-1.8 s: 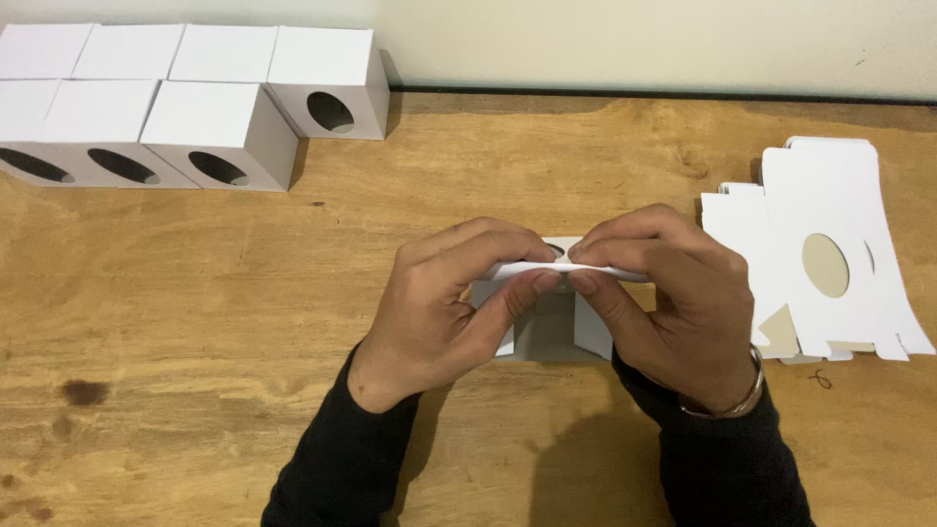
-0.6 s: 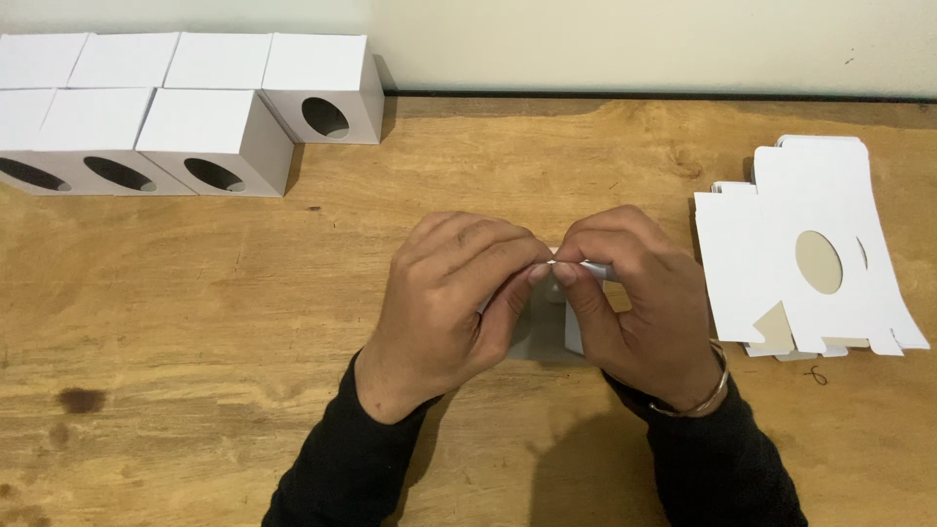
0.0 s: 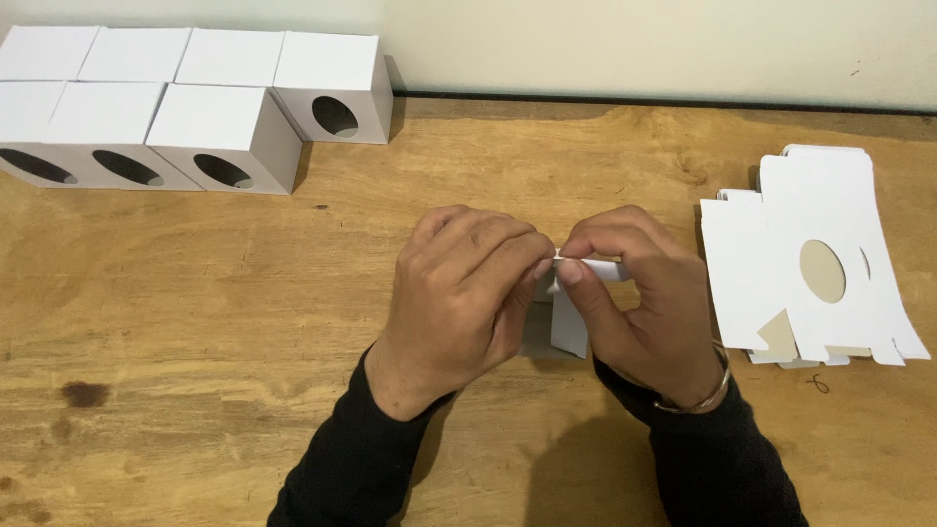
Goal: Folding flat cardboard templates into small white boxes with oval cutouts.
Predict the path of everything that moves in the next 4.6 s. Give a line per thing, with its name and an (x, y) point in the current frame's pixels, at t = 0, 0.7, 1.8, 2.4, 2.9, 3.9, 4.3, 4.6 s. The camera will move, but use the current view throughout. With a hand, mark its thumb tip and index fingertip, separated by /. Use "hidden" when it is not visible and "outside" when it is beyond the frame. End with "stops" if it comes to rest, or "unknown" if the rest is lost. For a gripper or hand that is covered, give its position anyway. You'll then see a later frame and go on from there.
white cardboard box with oval cutout: (545, 307) (552, 303) (583, 303) (584, 303) (588, 316) (562, 287) (528, 268) (522, 275)
left hand: (539, 254)/(547, 252) (577, 316)/(545, 209) (515, 300)/(546, 236) (518, 351)/(538, 245) (459, 496)/(554, 269) (575, 303)/(563, 268) (532, 275)/(528, 251) (520, 282)/(513, 263)
right hand: (567, 259)/(566, 256) (593, 246)/(597, 247) (671, 330)/(612, 249) (793, 423)/(653, 308) (616, 313)/(610, 260) (587, 294)/(594, 263) (538, 258)/(554, 248) (547, 276)/(550, 261)

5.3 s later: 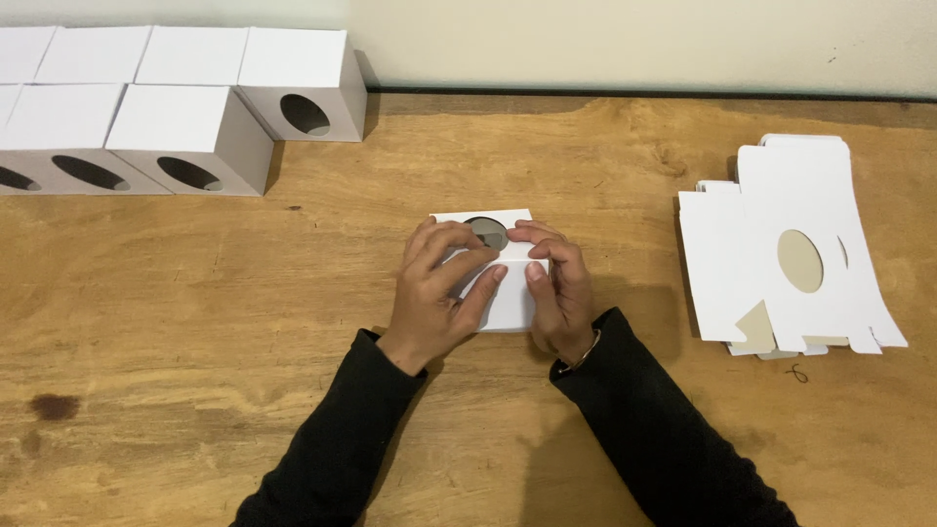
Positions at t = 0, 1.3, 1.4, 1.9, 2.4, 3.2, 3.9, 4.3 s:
left hand: (501, 270)/(496, 257) (514, 262)/(517, 258) (507, 261)/(509, 255) (495, 257)/(499, 253) (489, 257)/(489, 257) (474, 260)/(478, 257) (456, 256)/(454, 255) (452, 246)/(451, 248)
right hand: (535, 263)/(532, 260) (527, 261)/(525, 263) (527, 261)/(524, 265) (523, 256)/(521, 258) (501, 258)/(505, 256) (494, 254)/(489, 253) (496, 249)/(494, 247) (516, 238)/(506, 235)

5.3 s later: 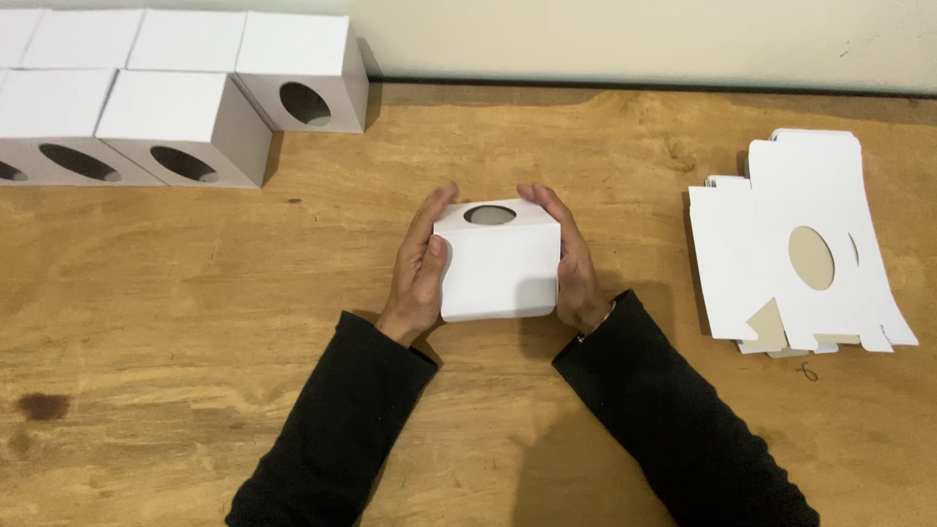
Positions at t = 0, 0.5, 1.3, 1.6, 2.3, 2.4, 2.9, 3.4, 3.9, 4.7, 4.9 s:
white cardboard box with oval cutout: (496, 261) (495, 251) (490, 244) (496, 242) (512, 270) (512, 273) (528, 295) (525, 310) (522, 294) (513, 284) (512, 281)
left hand: (439, 238)/(454, 193) (402, 258)/(416, 184) (442, 297)/(423, 193) (483, 317)/(450, 204) (470, 242)/(466, 225) (477, 243)/(478, 230) (504, 199)/(501, 183) (528, 224)/(539, 215) (529, 233)/(525, 200) (520, 226)/(522, 228) (521, 228)/(520, 225)
right hand: (576, 263)/(539, 187) (580, 272)/(551, 185) (485, 306)/(536, 203) (524, 290)/(530, 223) (584, 226)/(561, 239) (595, 220)/(570, 234) (583, 182)/(584, 171) (561, 213)/(553, 223) (546, 220)/(549, 217) (543, 224)/(550, 223) (542, 224)/(545, 225)

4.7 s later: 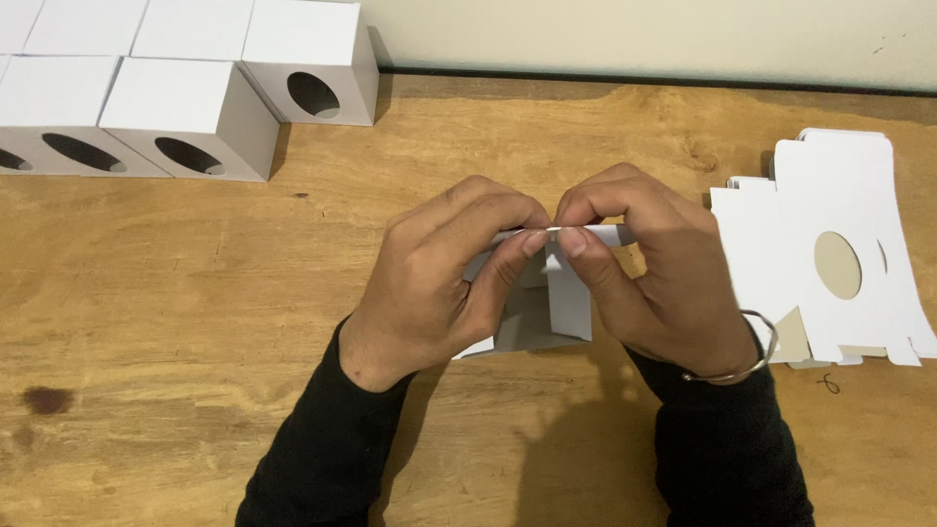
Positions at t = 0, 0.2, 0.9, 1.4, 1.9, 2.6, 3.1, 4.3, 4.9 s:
left hand: (541, 233)/(543, 234) (541, 234)/(541, 231) (546, 233)/(538, 234) (528, 227)/(522, 229) (503, 227)/(521, 229) (518, 227)/(533, 223) (525, 231)/(540, 225) (524, 229)/(534, 222) (514, 223)/(520, 219)
right hand: (563, 228)/(570, 228) (562, 229)/(565, 230) (572, 223)/(573, 235) (554, 230)/(561, 229) (564, 222)/(570, 228) (555, 228)/(557, 230) (559, 231)/(556, 233) (569, 221)/(562, 234) (574, 212)/(564, 226)

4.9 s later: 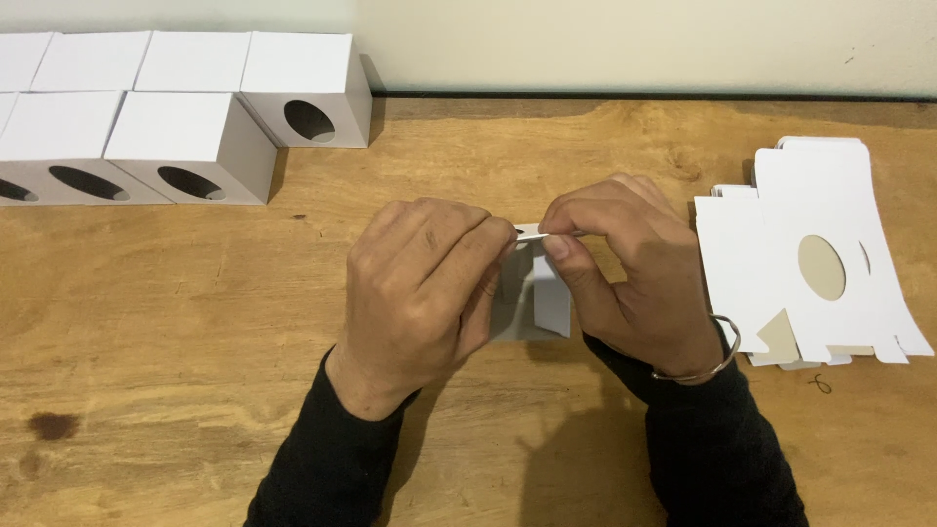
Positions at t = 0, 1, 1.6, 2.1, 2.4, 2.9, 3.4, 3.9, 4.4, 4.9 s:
white cardboard box with oval cutout: (517, 288) (522, 295) (532, 294) (521, 284) (530, 295) (531, 295) (541, 301) (538, 297) (545, 298) (550, 304)
left hand: (498, 240)/(504, 235) (501, 247)/(513, 240) (514, 240)/(514, 237) (515, 239)/(511, 235) (515, 237)/(514, 238) (523, 240)/(517, 244) (518, 242)/(516, 247) (523, 249)/(519, 247) (523, 242)/(520, 248) (531, 257)/(531, 253)
right hand: (555, 227)/(548, 240) (543, 241)/(540, 250) (547, 228)/(549, 241) (539, 234)/(543, 240) (546, 232)/(545, 242) (539, 235)/(548, 249) (550, 235)/(559, 247) (544, 244)/(551, 251) (554, 237)/(560, 245) (571, 247)/(553, 253)

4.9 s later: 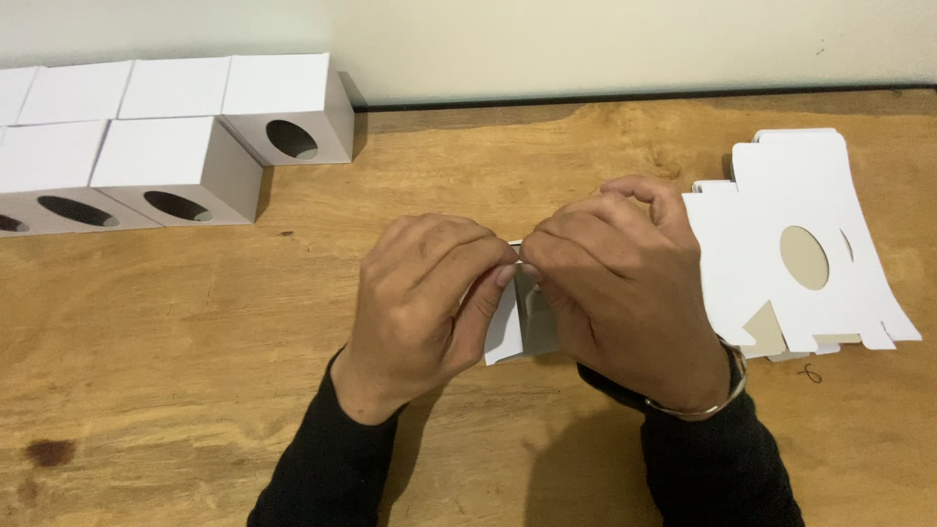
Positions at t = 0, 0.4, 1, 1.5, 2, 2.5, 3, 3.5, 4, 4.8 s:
white cardboard box with oval cutout: (527, 307) (521, 312) (523, 305) (512, 302) (513, 306) (503, 303) (511, 300) (498, 309) (485, 285) (492, 267)
left hand: (505, 263)/(505, 259) (498, 261)/(503, 260) (498, 260)/(499, 258) (495, 255)/(495, 257) (497, 256)/(498, 253) (479, 253)/(486, 248) (484, 254)/(494, 249) (469, 254)/(489, 253) (463, 228)/(453, 226) (438, 219)/(431, 207)
right hand: (545, 251)/(529, 258) (530, 256)/(530, 264) (537, 242)/(544, 255) (520, 249)/(536, 264) (520, 253)/(525, 257) (528, 244)/(531, 252) (525, 246)/(529, 252) (524, 245)/(526, 250) (558, 217)/(558, 231) (554, 210)/(553, 220)

